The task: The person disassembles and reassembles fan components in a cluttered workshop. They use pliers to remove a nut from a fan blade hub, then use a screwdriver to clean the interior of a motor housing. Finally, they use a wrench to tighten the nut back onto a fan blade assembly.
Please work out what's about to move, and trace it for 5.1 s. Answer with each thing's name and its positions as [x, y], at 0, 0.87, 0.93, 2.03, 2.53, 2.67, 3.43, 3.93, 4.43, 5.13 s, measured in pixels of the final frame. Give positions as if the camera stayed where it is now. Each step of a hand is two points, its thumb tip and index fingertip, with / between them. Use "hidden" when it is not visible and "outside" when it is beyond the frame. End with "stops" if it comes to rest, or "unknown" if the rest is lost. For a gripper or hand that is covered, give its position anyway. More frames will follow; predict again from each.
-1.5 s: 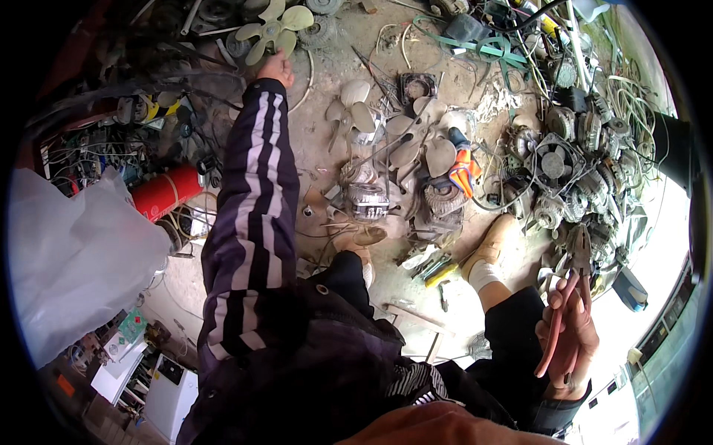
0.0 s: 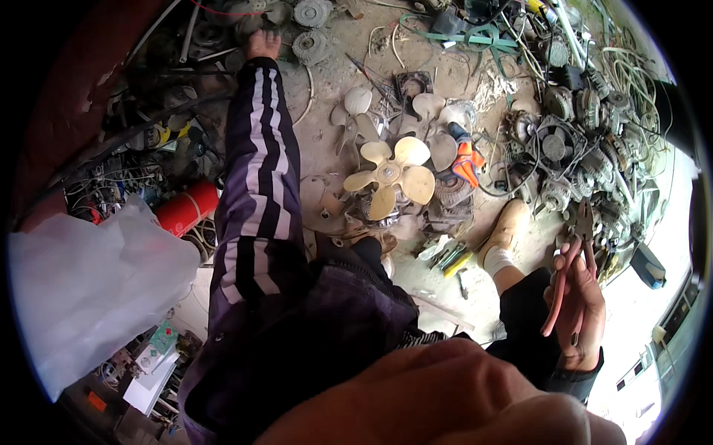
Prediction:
red-handled pliers: [577, 265] [569, 274] [569, 274] [591, 275] [579, 305] [570, 321] [571, 276] [569, 256] [588, 220] [495, 302]
orange and blue power tool: [466, 156] [466, 156] [466, 156] [466, 156] [466, 156] [466, 156] [466, 156] [468, 126] [417, 121] [429, 208]
round gray metal motor: [311, 47] [354, 65] [362, 71] [374, 73] [374, 73] [374, 73] [374, 73] hidden hidden hidden
round gray metal motor: [313, 12] [313, 12] [313, 12] [328, 12] [388, 67] [388, 67] [388, 67] hidden hidden hidden
left hand: [253, 30]/[258, 27] [365, 76]/[336, 39] [369, 73]/[344, 42] outside/[333, 6] [375, 148]/[370, 103] [370, 195]/[366, 151] [440, 201]/[440, 182] [460, 146]/[451, 133] [413, 133]/[414, 118] [424, 219]/[430, 191]
right hand: [584, 258]/[572, 242] [576, 275]/[566, 249] [576, 274]/[566, 251] [596, 279]/[580, 258] [586, 309]/[569, 283] [578, 324]/[563, 295] [586, 272]/[582, 265] [583, 239]/[580, 244] [592, 208]/[584, 214] [470, 311]/[486, 296]

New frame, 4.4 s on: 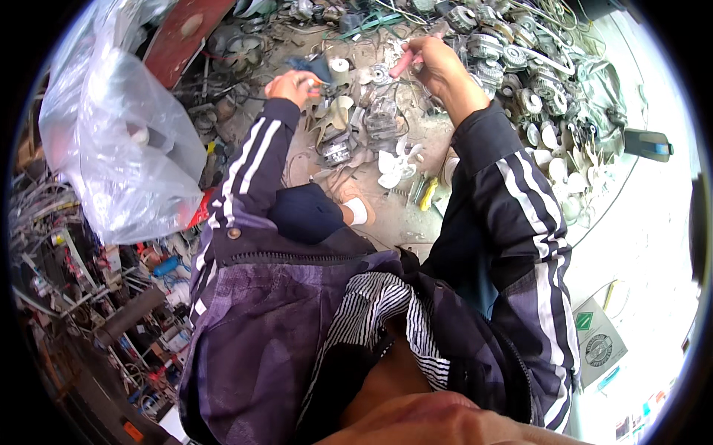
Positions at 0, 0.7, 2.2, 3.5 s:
red-handled pliers: [414, 51] [369, 128] [364, 90] [348, 83]
orange and blue power tool: [309, 73] [302, 95] [270, 112] [326, 127]
left hand: [305, 78]/[306, 73] [290, 91]/[295, 83] [252, 116]/[257, 107] [311, 124]/[315, 111]
right hand: [407, 42]/[403, 49] [350, 139]/[360, 127] [369, 113]/[373, 105] [354, 116]/[364, 91]

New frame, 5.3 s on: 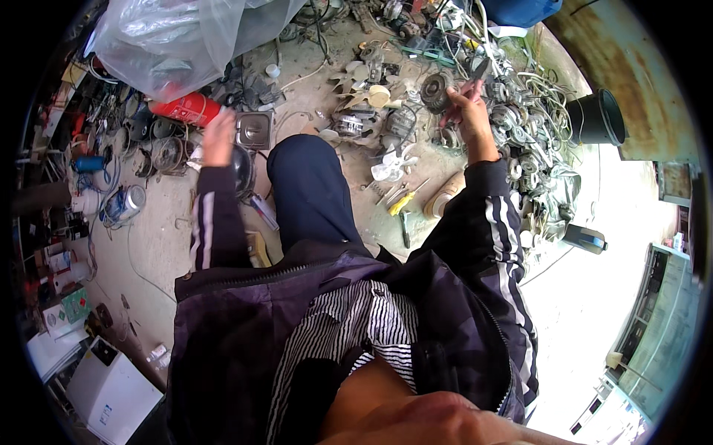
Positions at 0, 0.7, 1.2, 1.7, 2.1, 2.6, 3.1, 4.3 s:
red-handled pliers: [468, 89] [472, 95] [479, 98] [472, 107] [449, 129] [383, 186] [382, 192] [382, 192]
yellow-handled screwdriver: [408, 197] [408, 197] [408, 197] [408, 197] [408, 197] [408, 197] [401, 186] [462, 61]
square metal motor housing with rusty interior: [436, 91] [406, 57] [415, 56] [400, 55] [400, 60] [400, 66] [400, 72] [383, 62]
left hand: [229, 117]/[228, 109] [386, 46]/[411, 69] [388, 39]/[426, 63] [383, 27]/[410, 46] [381, 29]/[401, 52] [388, 39]/[407, 65] [386, 44]/[413, 70] [370, 37]/[397, 52]
right hand: [448, 87]/[461, 92] [466, 82]/[451, 82] [469, 91]/[461, 89] [465, 95]/[458, 92] [444, 110]/[442, 118] [390, 183]/[389, 191] [390, 201]/[397, 211] [446, 128]/[448, 106]

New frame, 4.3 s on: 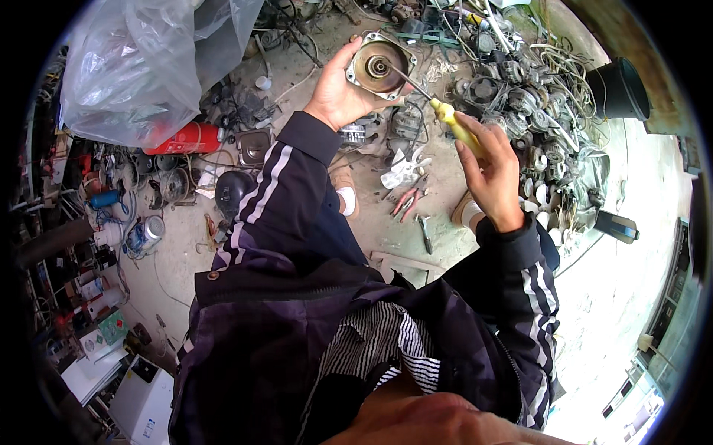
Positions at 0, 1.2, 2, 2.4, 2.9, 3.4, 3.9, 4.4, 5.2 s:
yellow-handled screwdriver: [442, 111] [393, 106] [377, 126] [394, 126] [437, 145] [439, 135] [451, 123] [486, 135] [482, 133]
square metal motor housing with rusty interior: [380, 67] [369, 74] [366, 71] [367, 71] [377, 72] [377, 63] [367, 64] [382, 69] [395, 77]
left hand: [356, 40]/[396, 50] [353, 39]/[388, 54] [355, 47]/[380, 56] [347, 43]/[376, 54] [372, 43]/[389, 56] [354, 35]/[387, 47] [336, 35]/[386, 48] [358, 34]/[405, 51] [376, 42]/[412, 61]
right hand: [463, 145]/[462, 118] [446, 146]/[441, 118] [417, 145]/[420, 122] [415, 140]/[420, 119] [418, 142]/[428, 131] [420, 127]/[418, 131] [453, 132]/[451, 125] [497, 147]/[505, 141] [501, 151]/[507, 134]

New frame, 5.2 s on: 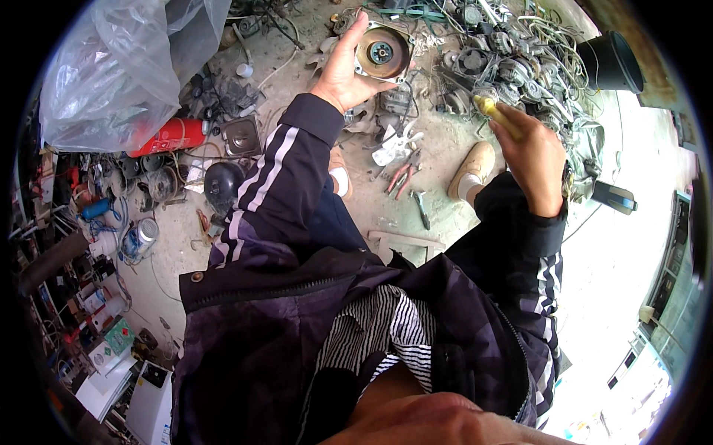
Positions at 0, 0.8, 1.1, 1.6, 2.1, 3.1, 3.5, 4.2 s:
yellow-handled screwdriver: [483, 103] [450, 91] [450, 92] [436, 98] [463, 81] [435, 94] [436, 93] [442, 97]
left hand: [360, 18]/[398, 36] [367, 18]/[400, 35] [383, 24]/[397, 31] [370, 22]/[400, 32] [345, 12]/[391, 20] [342, 9]/[382, 17] [345, 13]/[393, 27] [371, 27]/[399, 46]
right hand: [498, 123]/[503, 106] [466, 119]/[471, 93] [466, 118]/[471, 93] [449, 121]/[454, 109] [466, 104]/[454, 104] [446, 122]/[450, 101] [449, 122]/[453, 96] [464, 126]/[458, 97]

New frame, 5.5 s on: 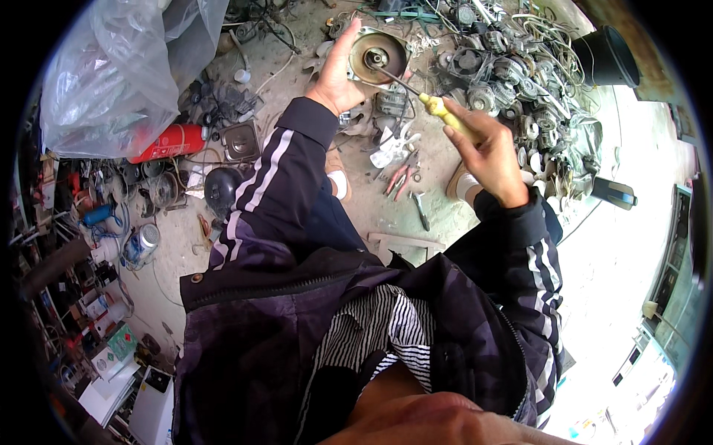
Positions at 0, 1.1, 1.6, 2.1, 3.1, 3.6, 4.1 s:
yellow-handled screwdriver: [433, 105] [439, 86] [435, 91] [434, 95] [455, 95] [490, 80] [444, 91]
square metal motor housing with rusty interior: [377, 59] [365, 42] [372, 45] [384, 53] [389, 48] [383, 44] [374, 44]
left hand: [353, 22]/[399, 40] [326, 18]/[376, 23] [339, 18]/[381, 25] [383, 29]/[390, 38] [406, 48]/[390, 31] [402, 51]/[374, 23] [350, 13]/[385, 24]
right hand: [450, 131]/[449, 103] [451, 117]/[455, 86] [449, 120]/[450, 92] [457, 123]/[449, 96] [466, 114]/[468, 96] [507, 102]/[499, 85] [461, 118]/[461, 93]

